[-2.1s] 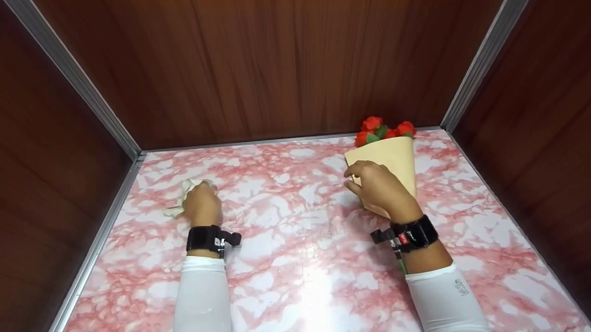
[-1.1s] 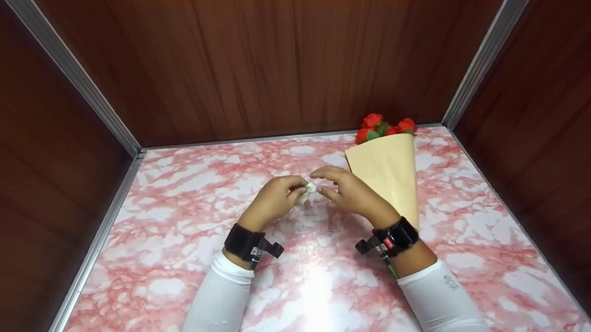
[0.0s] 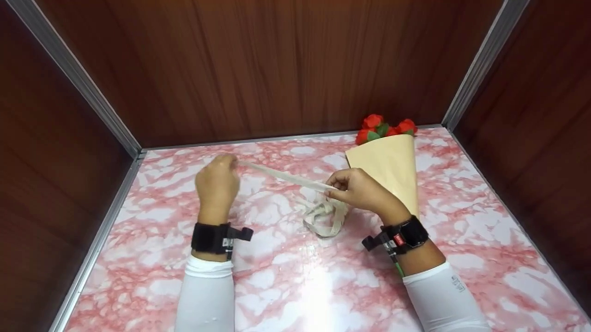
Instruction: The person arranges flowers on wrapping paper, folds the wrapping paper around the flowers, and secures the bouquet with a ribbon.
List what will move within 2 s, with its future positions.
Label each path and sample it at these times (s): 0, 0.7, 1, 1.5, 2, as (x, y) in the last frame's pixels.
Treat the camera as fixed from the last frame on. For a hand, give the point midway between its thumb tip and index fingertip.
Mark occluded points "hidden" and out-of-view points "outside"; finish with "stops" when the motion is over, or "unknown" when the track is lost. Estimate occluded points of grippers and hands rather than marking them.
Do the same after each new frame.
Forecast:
cream ribbon: (321, 205) (321, 220) (317, 205) (340, 186) (325, 147)
left hand: (239, 160) (313, 198) (288, 183) (222, 165) (203, 167)
right hand: (331, 190) (325, 193) (332, 192) (356, 170) (439, 131)

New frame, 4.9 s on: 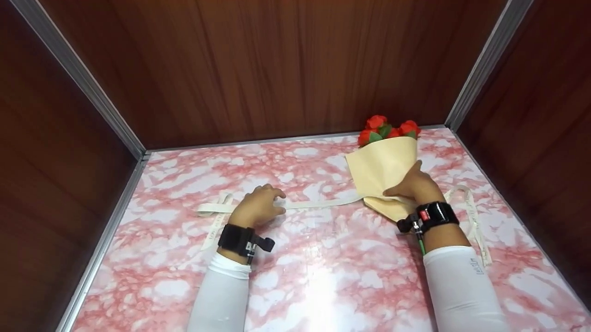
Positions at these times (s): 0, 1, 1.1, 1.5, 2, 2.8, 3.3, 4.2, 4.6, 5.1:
red rose bouquet wrapped in tan paper: (388, 165) (389, 160) (388, 159) (386, 160) (385, 160) (416, 128) (414, 114) (316, 140) (319, 138) (326, 140)
cream ribbon: (327, 204) (329, 201) (330, 200) (329, 202) (329, 203) (332, 201) (330, 202) (272, 206) stops
left hand: (290, 201) (292, 209) (293, 208) (293, 209) (288, 210) (285, 211) (293, 199) (315, 161) (316, 168) (316, 168)
right hand: (408, 174) (412, 167) (412, 167) (407, 167) (408, 168) (427, 146) (421, 133) (341, 155) (336, 160) (347, 153)

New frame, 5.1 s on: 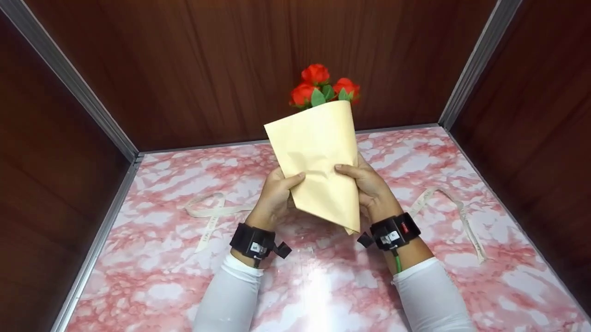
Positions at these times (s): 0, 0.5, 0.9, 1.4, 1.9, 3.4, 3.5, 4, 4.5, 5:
red rose bouquet wrapped in tan paper: (319, 140) (326, 140) (322, 139) (326, 135) (330, 136) (310, 162) (309, 165) (304, 170) (303, 177) (304, 177)
left hand: (310, 168) (301, 161) (309, 155) (312, 159) (307, 158) (308, 169) (306, 171) (302, 173) (302, 180) (295, 179)
right hand: (340, 152) (352, 143) (342, 147) (342, 146) (329, 160) (328, 165) (327, 168) (319, 185) (318, 192) (321, 193)

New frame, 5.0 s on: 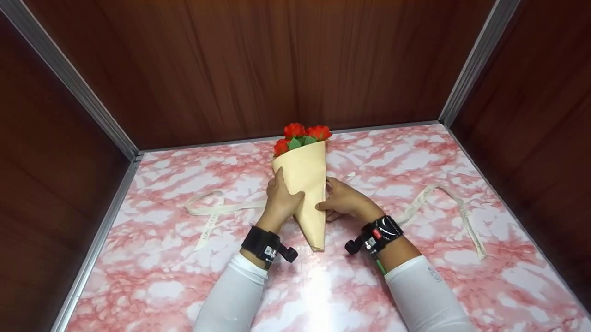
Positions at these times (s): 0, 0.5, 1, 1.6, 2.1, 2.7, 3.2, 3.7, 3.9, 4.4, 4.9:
cream ribbon: (257, 204) (285, 208) (332, 203) (333, 198) (333, 198) (334, 197) (334, 197) (334, 189) (333, 187) (331, 185) (303, 181)
left hand: (295, 177) (284, 187) (280, 202) (256, 193) (258, 201) (247, 203) (250, 184) (265, 163) (277, 163) (296, 167) (307, 168)
right hand: (321, 190) (329, 190) (357, 202) (368, 193) (375, 189) (378, 192) (373, 174) (359, 155) (352, 156) (335, 161) (311, 173)

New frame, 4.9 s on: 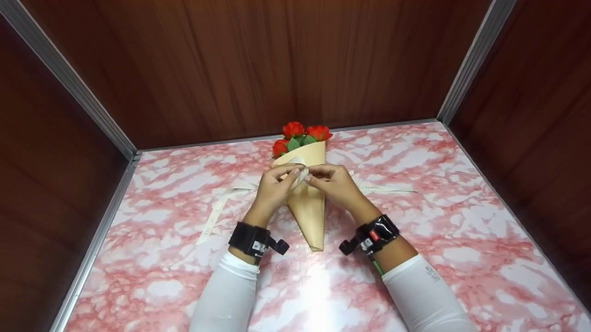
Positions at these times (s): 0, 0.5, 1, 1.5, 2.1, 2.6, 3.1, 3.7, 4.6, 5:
cream ribbon: (302, 176) (305, 175) (305, 174) (300, 178) (314, 187) (311, 185) (308, 187) (308, 186) (302, 178) (302, 176)
left hand: (306, 166) (305, 166) (305, 171) (295, 164) (313, 206) (312, 181) (308, 186) (312, 189) (300, 175) (291, 170)
right hand: (310, 172) (314, 174) (316, 167) (317, 169) (320, 168) (315, 172) (312, 175) (312, 176) (319, 172) (328, 172)

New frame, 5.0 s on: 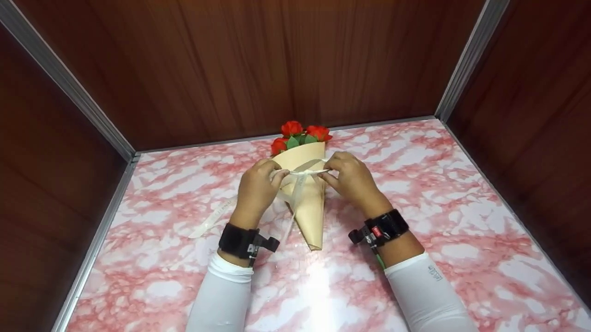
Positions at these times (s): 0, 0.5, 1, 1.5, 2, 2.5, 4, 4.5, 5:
cream ribbon: (300, 175) (298, 179) (297, 179) (291, 179) (292, 192) (307, 198) stops
left hand: (288, 169) (270, 166) (258, 165) (244, 168) (268, 193) (283, 190) (291, 193) (295, 202) (285, 200)
right hand: (326, 170) (343, 175) (356, 164) (368, 162) (372, 162) (385, 157) (331, 190) (333, 199) (341, 195)

